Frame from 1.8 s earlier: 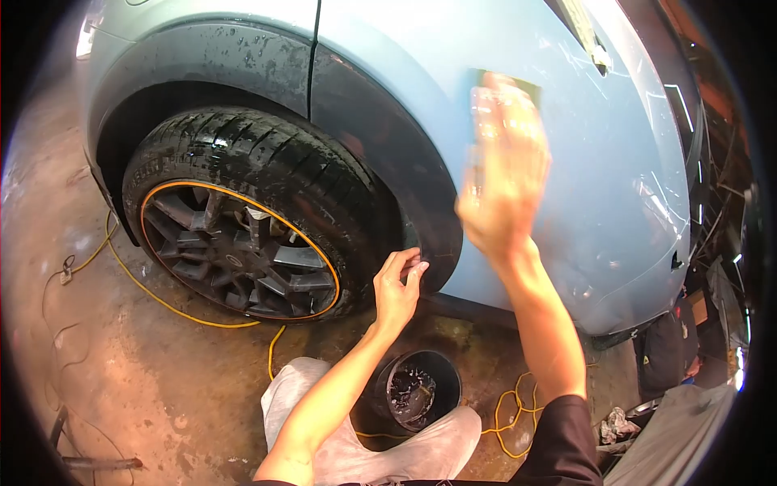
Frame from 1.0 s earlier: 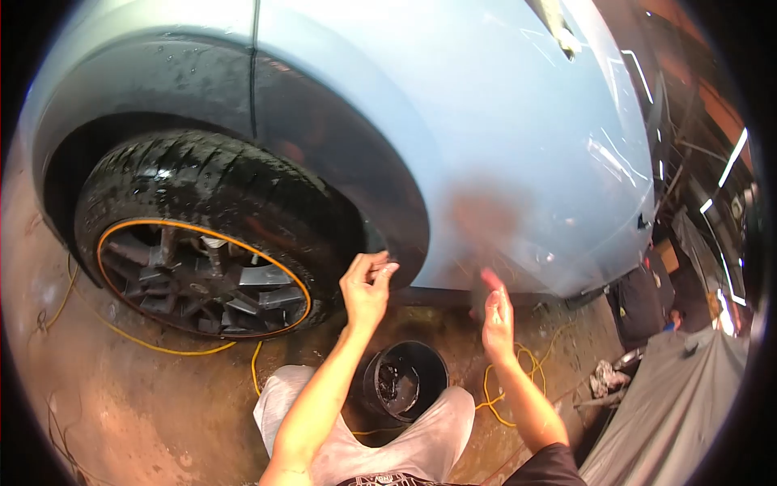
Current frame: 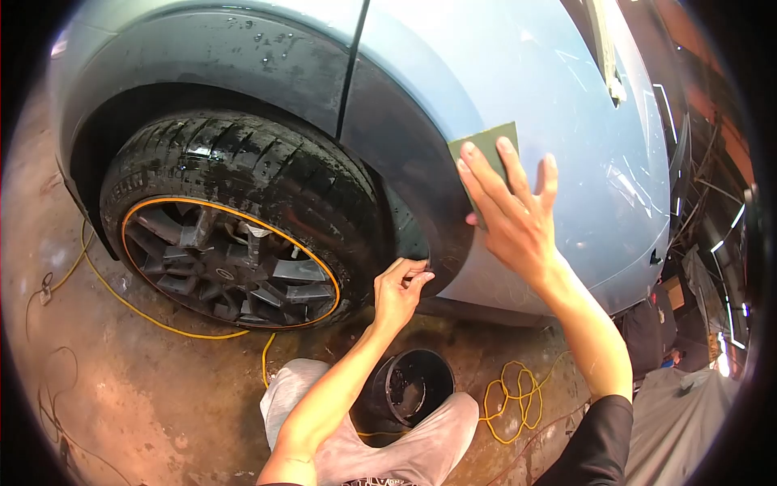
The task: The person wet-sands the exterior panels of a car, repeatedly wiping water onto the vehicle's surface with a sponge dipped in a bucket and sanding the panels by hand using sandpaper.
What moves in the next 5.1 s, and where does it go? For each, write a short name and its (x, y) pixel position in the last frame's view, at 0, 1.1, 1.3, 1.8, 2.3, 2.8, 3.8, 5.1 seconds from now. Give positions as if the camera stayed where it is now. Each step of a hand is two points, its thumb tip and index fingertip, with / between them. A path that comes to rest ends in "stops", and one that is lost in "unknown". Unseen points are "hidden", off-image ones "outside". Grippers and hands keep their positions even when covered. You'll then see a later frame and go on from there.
green sandpaper sheet: (488, 168) (478, 138) (507, 210) (501, 203) (478, 256) (461, 301) (472, 282) (496, 317)
right hand: (465, 195)/(449, 140) (468, 206)/(458, 152) (479, 237)/(479, 194) (471, 250)/(479, 216) (457, 284)/(459, 260) (452, 305)/(449, 285) (447, 295)/(456, 272) (487, 327)/(493, 307)

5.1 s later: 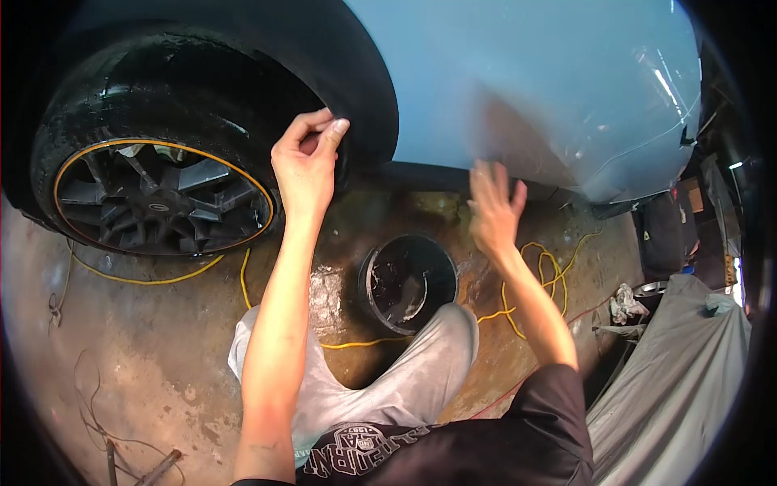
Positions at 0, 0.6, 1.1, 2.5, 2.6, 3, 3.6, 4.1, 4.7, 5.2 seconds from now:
green sandpaper sheet: (488, 185) (406, 16) (432, 77) hidden hidden outside (416, 6) (461, 271) (448, 257) (423, 287)
black sponge: hidden hidden hidden hidden hidden hidden hidden hidden (405, 271) (414, 291)
left hand: (344, 122)/(335, 116) (346, 127)/(337, 118) (346, 127)/(339, 119) (343, 125)/(334, 115) (345, 125)/(336, 117) (344, 127)/(334, 118) (346, 126)/(337, 117) (332, 128)/(330, 121) (406, 283)/(414, 258) (407, 300)/(400, 281)
right hand: (479, 199)/(482, 171) (398, 80)/(386, 21) (410, 105)/(384, 52) unknown

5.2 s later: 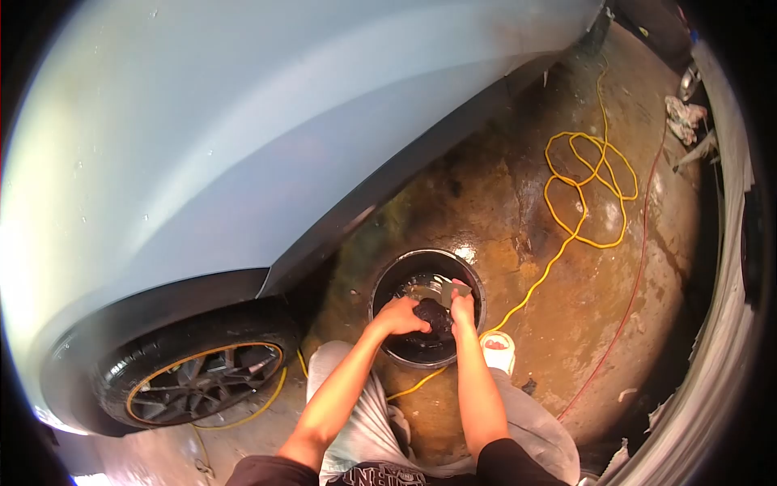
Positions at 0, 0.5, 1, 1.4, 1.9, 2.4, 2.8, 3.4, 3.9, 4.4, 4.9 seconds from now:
green sandpaper sheet: (452, 293) (436, 267) (414, 256) (420, 297) (453, 213) (452, 102) (409, 104) (433, 98) (310, 172) (349, 170) (442, 101)
black sponge: (431, 316) (422, 262) (301, 140) (432, 107) hidden hidden hidden hidden hidden hidden hidden
left hand: (424, 334)/(414, 314) (435, 276)/(417, 251) (313, 167)/(345, 143) (429, 144)/(447, 138) (385, 315)/(408, 289) (120, 286)/(113, 252) stops
right hand: (452, 288)/(451, 280) (446, 256)/(441, 248) (423, 250)/(418, 242) (430, 300)/(427, 298) (472, 204)/(455, 192) (394, 112)/(422, 102) (316, 140)/(359, 102) (380, 103)/(426, 89) (276, 192)/(309, 152) (331, 159)/(378, 126) (434, 94)/(464, 87)

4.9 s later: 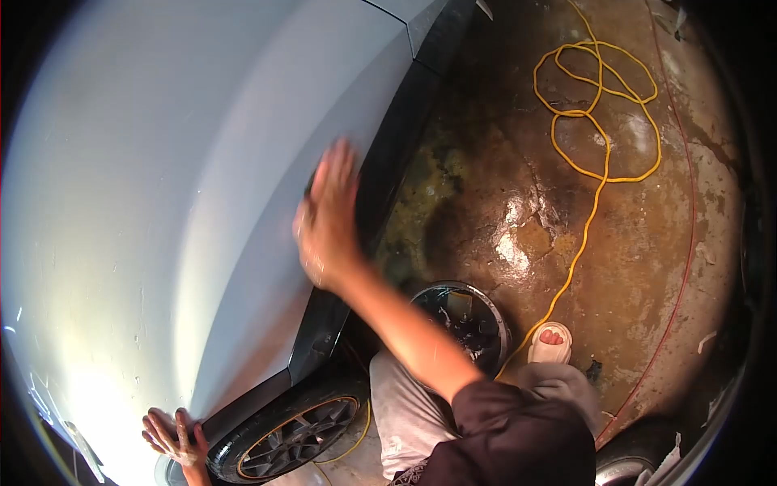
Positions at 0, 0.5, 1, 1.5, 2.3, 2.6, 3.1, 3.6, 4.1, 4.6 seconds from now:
green sandpaper sheet: (325, 180) (378, 88) (381, 72) (317, 165) (273, 268) (255, 310) (293, 254) (282, 299) (261, 359) (236, 367)
right hand: (309, 184)/(345, 138) (336, 128)/(359, 99) (347, 96)/(381, 70) (285, 198)/(323, 154) (243, 295)/(264, 248) (240, 354)/(223, 327) (265, 280)/(296, 236) (262, 322)/(282, 280) (252, 344)/(261, 302) (241, 366)/(222, 335)

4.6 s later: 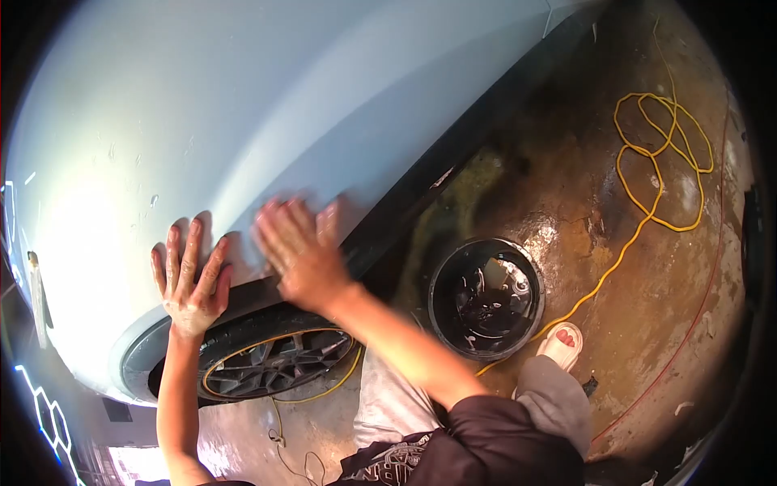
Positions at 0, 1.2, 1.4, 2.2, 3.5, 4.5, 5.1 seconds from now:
green sandpaper sheet: (279, 237) (230, 282) (400, 112) (486, 50) (332, 175) (430, 120) (264, 264)
left hand: (227, 260)/(227, 234) (141, 314)/(116, 292) (140, 316)/(114, 292) (142, 319)/(113, 292) (141, 315)/(113, 292) (160, 308)/(133, 291) (138, 314)/(114, 292)
right hand: (284, 239)/(283, 192) (247, 278)/(238, 238) (357, 131)/(401, 88) (463, 57)/(491, 39) (316, 188)/(343, 141) (388, 108)/(411, 93) (263, 264)/(270, 220)

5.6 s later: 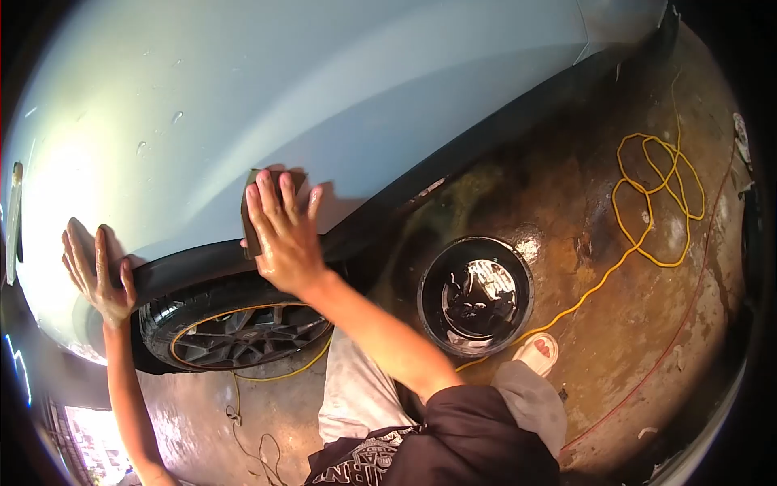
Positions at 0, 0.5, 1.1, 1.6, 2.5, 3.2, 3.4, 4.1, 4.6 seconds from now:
green sandpaper sheet: (265, 211) (305, 178) (553, 65) (549, 57) (420, 121) (480, 88) (383, 145) (563, 59) (577, 48)
right hand: (266, 225)/(267, 172) (290, 185)/(328, 135) (532, 58)/(551, 62) (533, 53)/(551, 55) (371, 135)/(420, 107) (464, 78)/(496, 69) (346, 159)/(399, 128) (542, 57)/(557, 61) (568, 42)/(578, 47)

